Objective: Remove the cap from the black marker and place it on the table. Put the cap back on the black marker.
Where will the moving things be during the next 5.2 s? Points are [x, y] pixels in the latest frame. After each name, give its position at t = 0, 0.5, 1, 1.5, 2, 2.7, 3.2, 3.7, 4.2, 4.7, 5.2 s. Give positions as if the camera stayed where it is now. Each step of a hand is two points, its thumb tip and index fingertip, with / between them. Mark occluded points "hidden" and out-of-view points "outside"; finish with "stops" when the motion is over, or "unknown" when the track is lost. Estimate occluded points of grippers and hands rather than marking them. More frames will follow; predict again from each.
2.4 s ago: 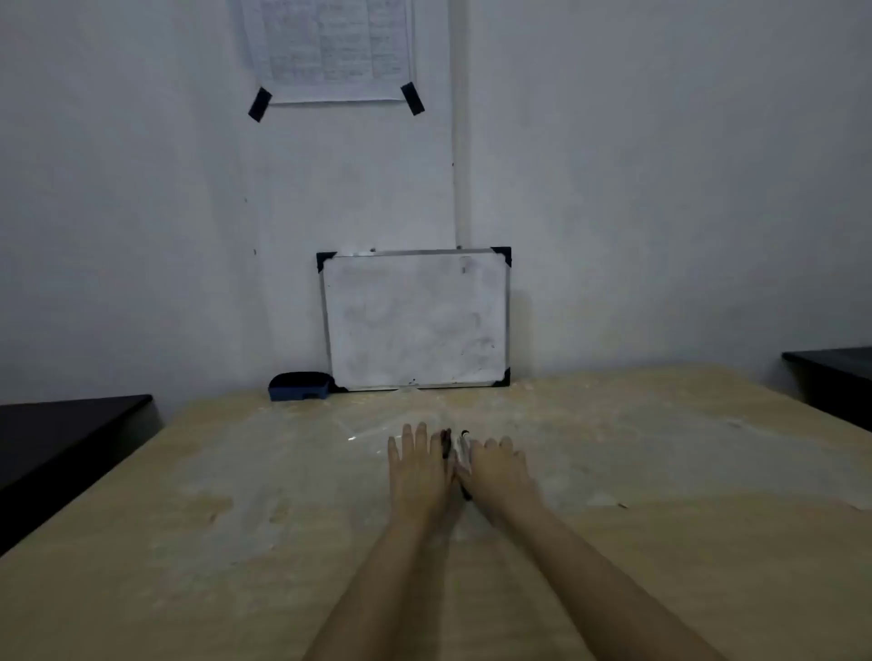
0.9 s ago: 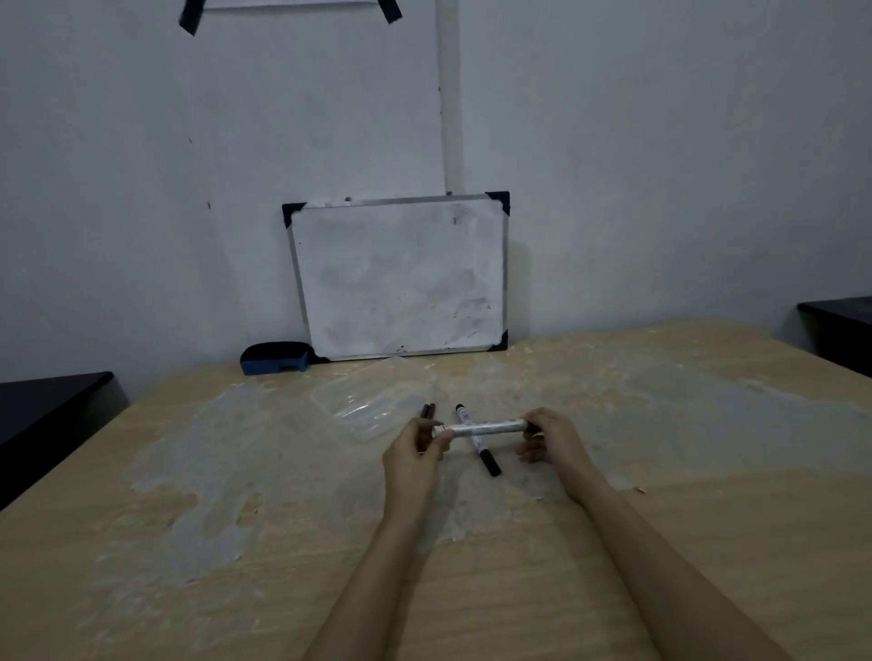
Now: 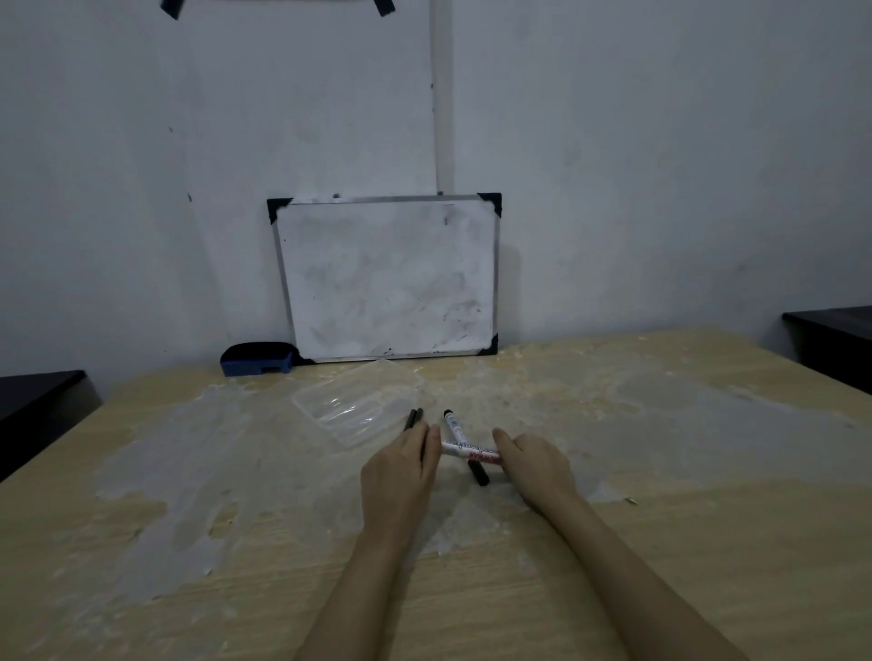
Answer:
white marker with printed label and black cap: [474, 454] [469, 451] [461, 457] [478, 453] [492, 434] [468, 445] [490, 406] [518, 402] [506, 423] stops
grey-blue ink cartridge: hidden hidden hidden hidden hidden hidden hidden [435, 419] [395, 421] [359, 422] [359, 422]
black ink cartridge: [417, 418] [417, 418] [417, 418] [417, 418] [417, 418] [417, 418] [417, 418] [417, 418] [417, 418] [422, 421] [440, 441]
left hand: [438, 423]/[438, 440] [411, 434]/[418, 471] [411, 450]/[415, 473] [419, 421]/[423, 460] [398, 430]/[391, 455] [421, 430]/[423, 421] [446, 448]/[454, 444] [402, 430]/[411, 425] [357, 396]/[336, 391] [408, 430]/[406, 425] [406, 431]/[403, 430]
right hand: [494, 426]/[512, 469] [511, 409]/[520, 462] [499, 400]/[507, 448] [505, 413]/[520, 463] [514, 410]/[517, 441] [477, 439]/[493, 450] [502, 380]/[534, 359] [545, 390]/[569, 379] [527, 411]/[552, 407] [521, 411]/[545, 405] [529, 408]/[553, 405]

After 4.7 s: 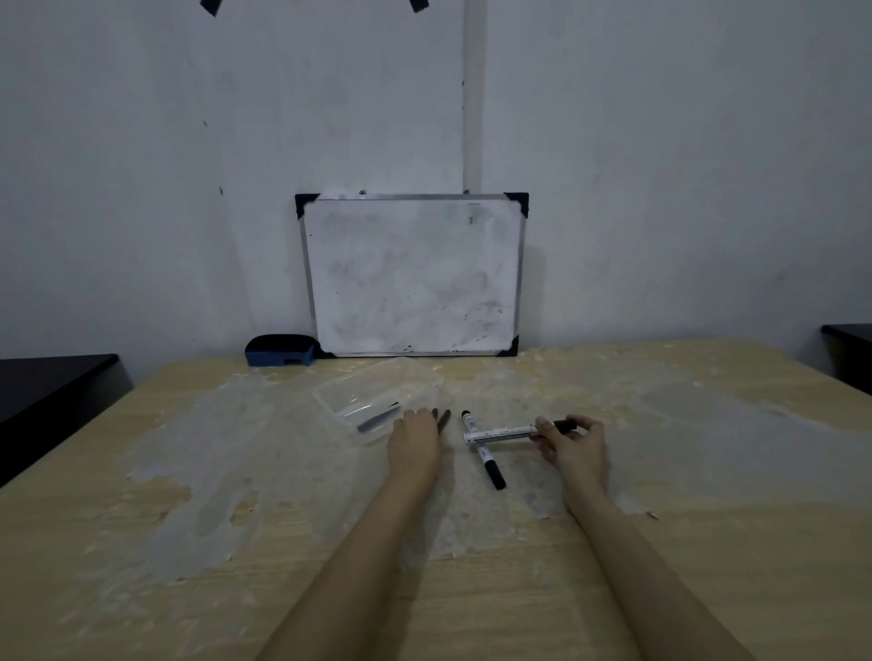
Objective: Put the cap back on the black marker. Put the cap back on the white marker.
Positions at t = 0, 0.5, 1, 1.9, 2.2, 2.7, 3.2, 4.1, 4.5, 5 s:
white marker with printed label and black cap: [520, 432] [525, 428] [526, 425] [529, 424] [534, 422] [531, 405] [532, 415] [516, 432] [519, 436] [518, 440]
small white end plug: [430, 471] [430, 471] [430, 471] [430, 471] [430, 471] [429, 464] [427, 456] [458, 440] [464, 439] [469, 441]
black ink cartridge: [435, 426] [442, 425] [446, 427] [448, 422] [457, 418] [494, 377] hidden hidden hidden hidden
black ink cartridge: [441, 423] [459, 444] [459, 444] [459, 444] [459, 444] [459, 444] [459, 444] [467, 430] [447, 419] [437, 413]
left hand: [425, 429]/[424, 424] [424, 430]/[420, 429] [431, 430]/[433, 430] [431, 420]/[434, 418] [443, 421]/[442, 412] [468, 424]/[445, 399] [427, 455]/[428, 452] [459, 439]/[465, 429] [461, 442]/[463, 426] [461, 446]/[473, 439]

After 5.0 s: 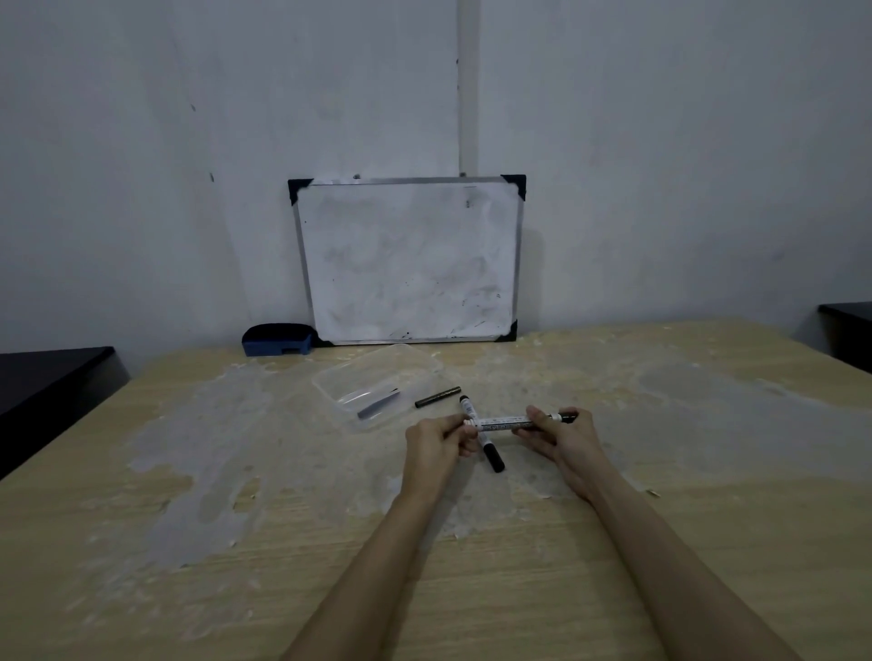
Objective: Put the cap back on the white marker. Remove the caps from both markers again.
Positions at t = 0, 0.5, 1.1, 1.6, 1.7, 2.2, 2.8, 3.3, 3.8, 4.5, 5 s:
white marker with printed label and black cap: [519, 423] [530, 401] [496, 404] [511, 423] stops
white marker with black cap and black end: [482, 435] [481, 433] [461, 392] [494, 391] [500, 392] [509, 422] [524, 414] [514, 399] [502, 400] [496, 397] [494, 394]
small black end plug: [463, 398] [464, 398] [459, 359] [455, 383] [461, 386] [456, 399] [451, 413] hidden hidden hidden hidden
left hand: [461, 430]/[474, 422] [492, 425]/[459, 404] [466, 413]/[463, 407] [449, 383]/[446, 368] [459, 385]/[465, 374] [484, 409]/[479, 415] [440, 395]/[455, 427] [451, 392]/[439, 378] [446, 401]/[459, 407] [464, 418]/[494, 426] [464, 424]/[492, 434]
right hand: [528, 408]/[556, 404] [529, 394]/[557, 393] [496, 403]/[499, 402] [506, 401]/[501, 389] [506, 400]/[502, 385] [511, 389]/[522, 444] [540, 383]/[544, 423] [532, 416]/[525, 401] [514, 396]/[527, 358] [505, 376]/[514, 343] [501, 382]/[513, 350]

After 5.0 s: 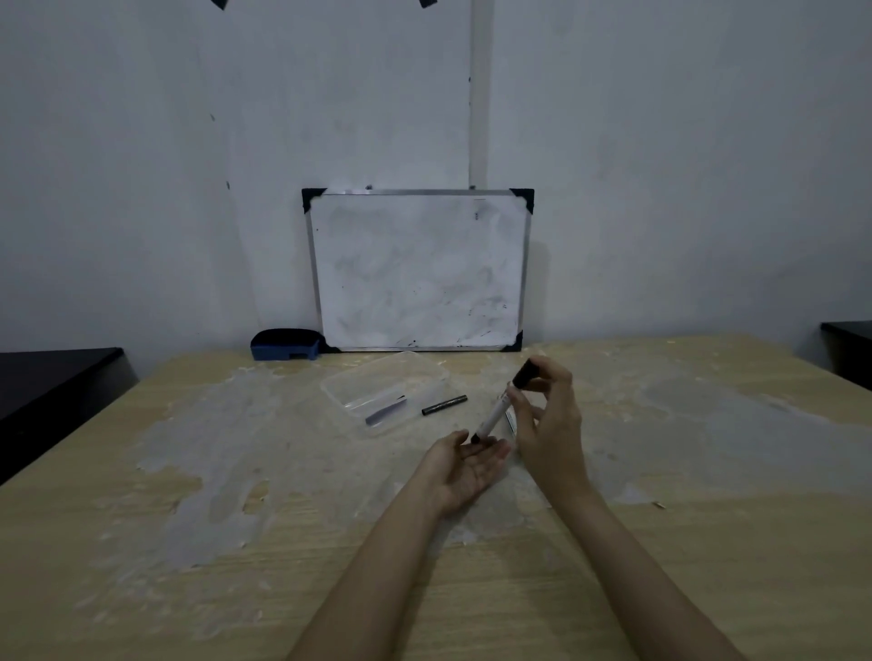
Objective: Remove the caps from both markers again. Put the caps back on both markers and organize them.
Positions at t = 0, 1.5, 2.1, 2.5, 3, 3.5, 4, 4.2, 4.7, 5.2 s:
white marker with black cap and black end: [504, 402] [526, 421] [531, 418] [547, 415] [528, 412] [548, 394] [536, 411] [529, 413] [520, 416] [515, 417]
small black end plug: hidden hidden hidden hidden [413, 422] [433, 418] [454, 414] [450, 411] [454, 408] [457, 412]
black ink cartridge: [444, 405] [444, 405] [444, 405] [476, 411] [468, 412] hidden hidden hidden hidden hidden
black ink cartridge: [476, 439] [373, 394] stops
left hand: [472, 432]/[500, 442] [435, 375]/[420, 366] [434, 443]/[436, 429] [454, 413]/[449, 405] [478, 415]/[467, 390] [427, 433]/[425, 421] [443, 415]/[449, 406] [446, 417]/[451, 402] [449, 410]/[458, 398] [450, 411]/[453, 398]
right hand: [510, 391]/[523, 359] [544, 413]/[571, 406] [550, 411]/[576, 407] [563, 410]/[587, 409] [547, 404]/[567, 399] [565, 404]/[562, 403] [557, 406]/[576, 406] [550, 407]/[569, 406] [540, 408]/[560, 405] [535, 409]/[553, 405]

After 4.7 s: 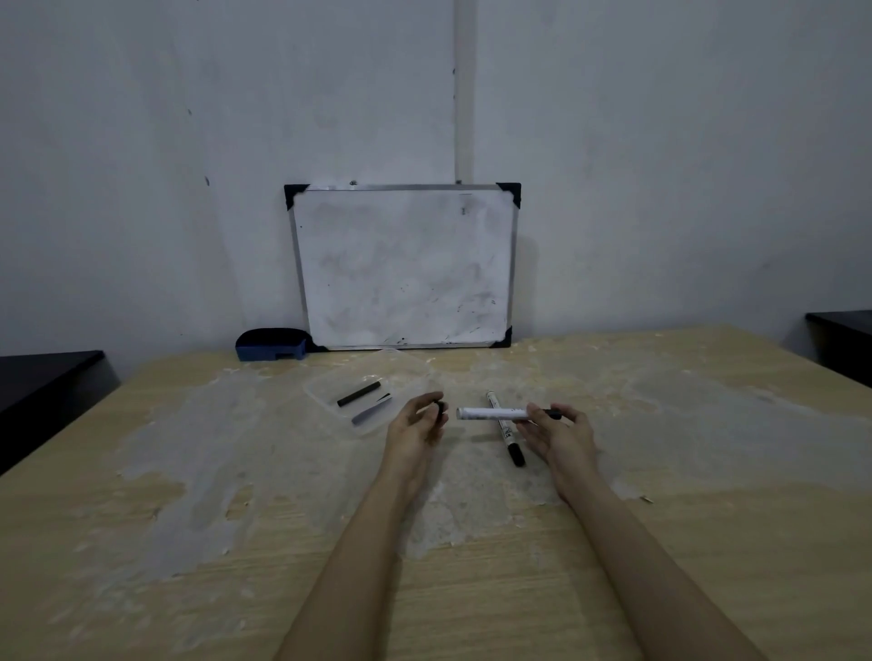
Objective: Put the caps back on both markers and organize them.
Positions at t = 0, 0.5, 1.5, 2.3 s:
white marker with black cap and black end: [508, 413] [503, 415] [504, 428] [487, 420]
small black end plug: [441, 408] [445, 411] [452, 432] [465, 414]
left hand: [436, 409]/[446, 397] [437, 410]/[441, 397] [450, 433]/[452, 425] [438, 415]/[445, 419]
right hand: [528, 405]/[548, 401] [524, 406]/[542, 401] [523, 411]/[529, 417] [478, 420]/[494, 422]

